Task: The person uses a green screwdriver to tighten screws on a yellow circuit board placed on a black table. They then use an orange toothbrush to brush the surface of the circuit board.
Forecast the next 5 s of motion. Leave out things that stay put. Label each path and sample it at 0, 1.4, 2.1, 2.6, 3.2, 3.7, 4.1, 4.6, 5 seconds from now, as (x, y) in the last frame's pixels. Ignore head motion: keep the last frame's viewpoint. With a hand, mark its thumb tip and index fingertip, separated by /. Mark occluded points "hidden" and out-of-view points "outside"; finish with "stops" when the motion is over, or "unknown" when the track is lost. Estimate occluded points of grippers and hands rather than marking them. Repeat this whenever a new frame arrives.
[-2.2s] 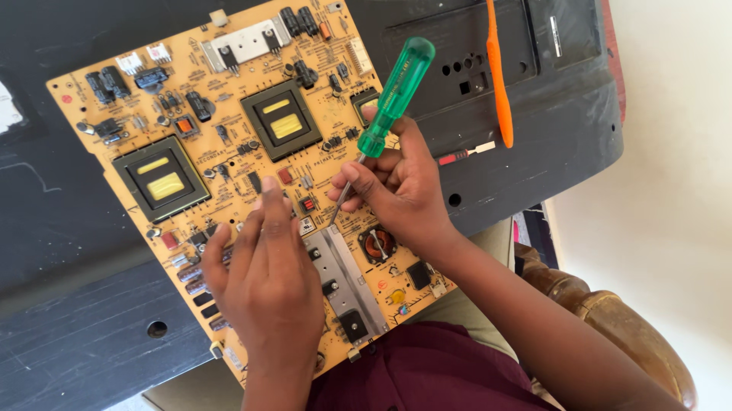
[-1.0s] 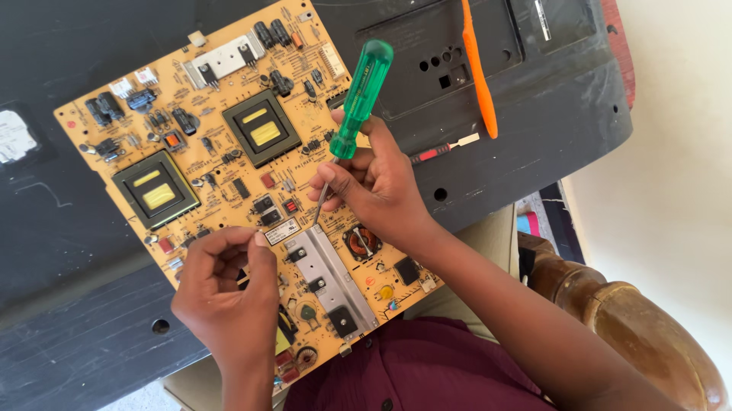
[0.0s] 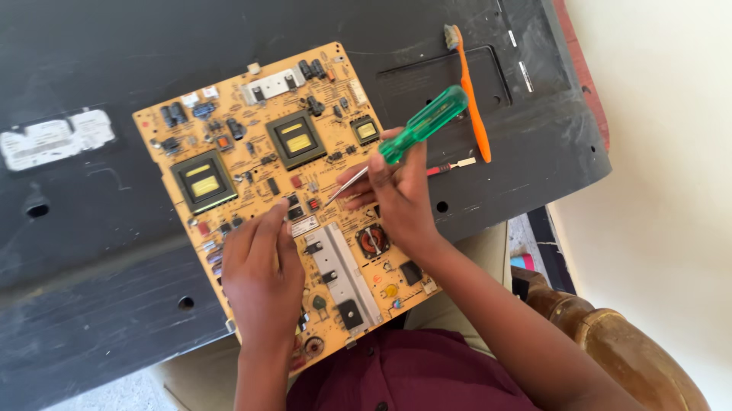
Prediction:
green-handled screwdriver: (404, 140) (381, 145) (382, 149) (381, 150) (381, 152) (406, 140) (387, 150) (378, 150) (356, 157)
left hand: (286, 228)/(283, 207) (298, 227)/(296, 224) (297, 230)/(294, 218) (304, 232)/(301, 220) (301, 226)/(299, 219) (303, 230)/(299, 216) (316, 239)/(305, 223) (308, 234)/(300, 221) (307, 229)/(300, 216)
right hand: (378, 155)/(382, 139) (361, 164)/(366, 143) (364, 169)/(368, 141) (362, 172)/(366, 147) (363, 172)/(367, 146) (386, 161)/(389, 127) (343, 194)/(379, 132) (336, 191)/(365, 136) (327, 194)/(343, 146)

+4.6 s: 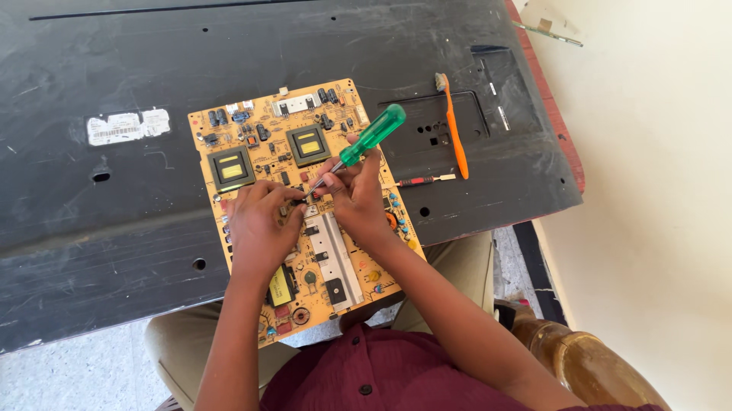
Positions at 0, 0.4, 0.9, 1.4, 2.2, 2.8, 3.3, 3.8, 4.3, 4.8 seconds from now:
green-handled screwdriver: (357, 148) (338, 147) (292, 146) (310, 175) hidden hidden hidden hidden (314, 166) (316, 164)
left hand: (303, 209)/(298, 197) (303, 207)/(298, 196) (299, 98)/(248, 126) (291, 126)/(301, 104) (330, 144)/(316, 108) (325, 144)/(320, 111) (333, 112)/(298, 131) (329, 141)/(300, 109) (305, 165)/(324, 129) (308, 160)/(304, 119)
right hand: (326, 177)/(348, 137) (318, 174)/(329, 138) (295, 186)/(306, 160) (293, 194)/(289, 145) (309, 185)/(291, 150) (300, 165)/(308, 131) (310, 171)/(313, 155) (308, 176)/(303, 167) (312, 170)/(297, 151) (299, 178)/(304, 152)

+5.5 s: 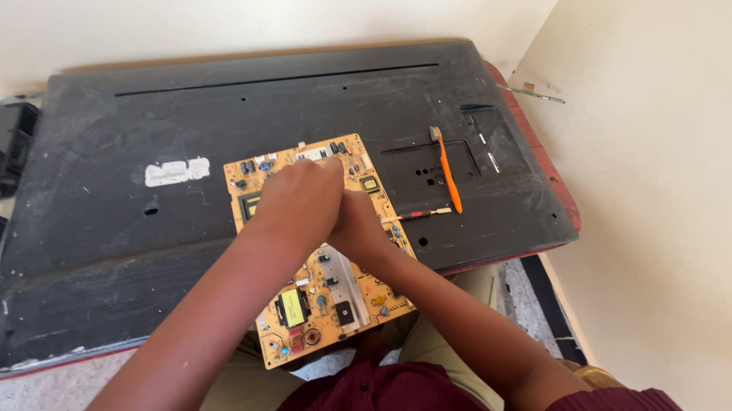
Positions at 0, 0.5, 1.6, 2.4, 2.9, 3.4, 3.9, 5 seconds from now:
green-handled screwdriver: hidden hidden (308, 176) (369, 171) (351, 177) (332, 173) (341, 168) (358, 203)
left hand: (326, 187)/(324, 176) (320, 188)/(315, 170) (333, 163)/(314, 136) (316, 249)/(302, 223) (313, 249)/(313, 223) (357, 173)/(331, 144) (355, 169)/(350, 151) (324, 269)/(320, 261)
right hand: (310, 217)/(315, 207) (313, 208)/(317, 196) (308, 221)/(321, 218) (340, 195)/(341, 193) (331, 205)/(333, 202) (324, 220)/(319, 210) (322, 220)/(324, 214) (334, 245)/(336, 239)

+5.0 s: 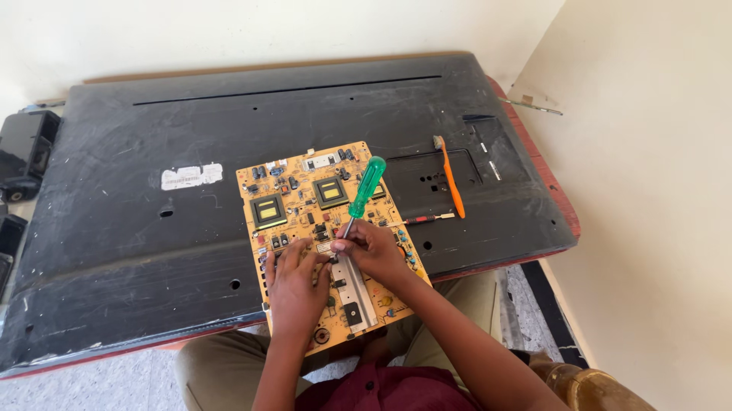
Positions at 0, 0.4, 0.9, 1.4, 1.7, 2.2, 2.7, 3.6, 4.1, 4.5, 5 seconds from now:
green-handled screwdriver: (359, 204) (344, 217) (335, 212) (325, 207) (319, 203) (332, 227) (328, 230) (321, 235) hidden hidden hidden
left hand: (327, 268)/(323, 261) (322, 251)/(321, 237) (340, 205)/(348, 161) (339, 175)/(328, 131) (335, 186)/(317, 175) (362, 220)/(347, 170) (343, 233)/(364, 191) (307, 232)/(324, 230) (357, 205)/(310, 215) (366, 209)/(326, 170) (339, 209)/(301, 218)
right hand: (337, 245)/(338, 240) (330, 254)/(333, 245) (329, 256)/(327, 234) (332, 248)/(325, 232) (328, 237)/(330, 224) (336, 253)/(333, 248) (330, 255)/(331, 231) (329, 258)/(320, 240) (339, 250)/(328, 247) (336, 250)/(329, 242) (337, 250)/(325, 233)

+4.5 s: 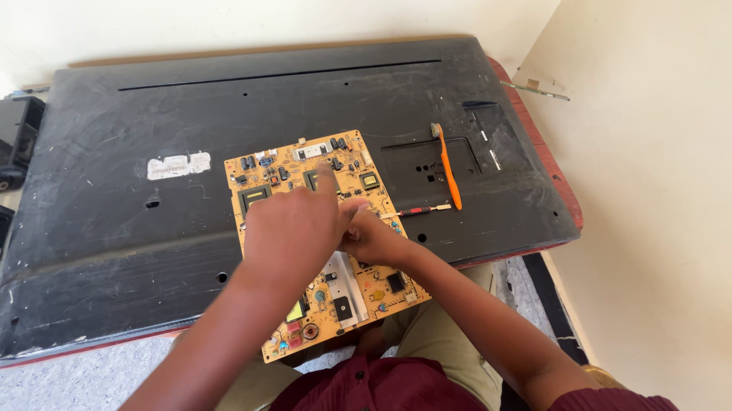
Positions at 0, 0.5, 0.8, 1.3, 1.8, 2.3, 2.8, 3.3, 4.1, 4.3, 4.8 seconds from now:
green-handled screwdriver: hidden hidden hidden hidden (339, 204) (336, 208) (330, 223) (298, 207) (335, 212) (343, 213) (362, 216)
left hand: (359, 205)/(317, 164) (331, 205)/(292, 213) (333, 231)/(361, 196) (324, 214)/(316, 202) (348, 220)/(332, 165) (356, 215)/(341, 189) (316, 196)/(341, 198) (308, 184)/(305, 189) (353, 182)/(364, 218) (352, 175)/(360, 212) (308, 202)/(286, 179)
right hand: (330, 245)/(323, 237) (330, 245)/(318, 228) (332, 247)/(321, 234) (324, 247)/(323, 236) (329, 246)/(329, 240) (329, 246)/(329, 240) (319, 251)/(324, 242) (323, 254)/(323, 246) (331, 252)/(332, 225) (333, 252)/(334, 238) (326, 249)/(332, 247)

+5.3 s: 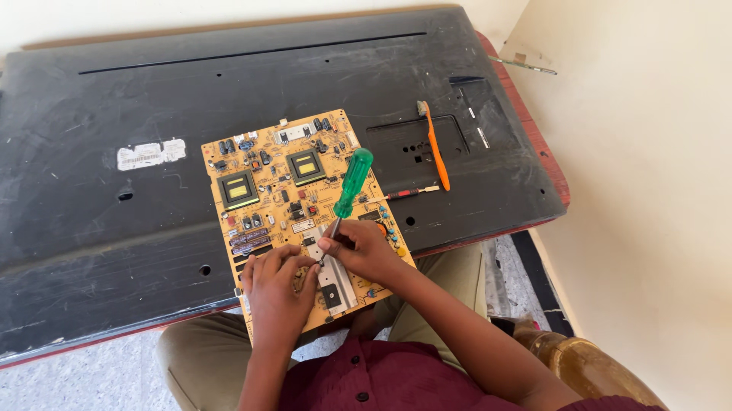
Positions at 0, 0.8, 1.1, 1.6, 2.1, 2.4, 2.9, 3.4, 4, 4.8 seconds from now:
green-handled screwdriver: (345, 202) (321, 211) (324, 227) hidden hidden hidden hidden (336, 235) hidden hidden
left hand: (316, 269)/(310, 262) (323, 232)/(303, 204) (337, 213)/(324, 178) (346, 211)/(332, 186) (351, 188)/(345, 147) (344, 210)/(307, 230) (373, 244)/(339, 195) (325, 265)/(344, 228) (338, 244)/(328, 207) (319, 207)/(255, 178)
right hand: (321, 244)/(328, 241) (322, 257)/(325, 246) (328, 259)/(321, 234) (316, 254)/(311, 225) (336, 247)/(331, 244) (319, 247)/(326, 224) (336, 263)/(325, 243) (336, 253)/(325, 241) (335, 257)/(322, 248) (305, 253)/(298, 223)

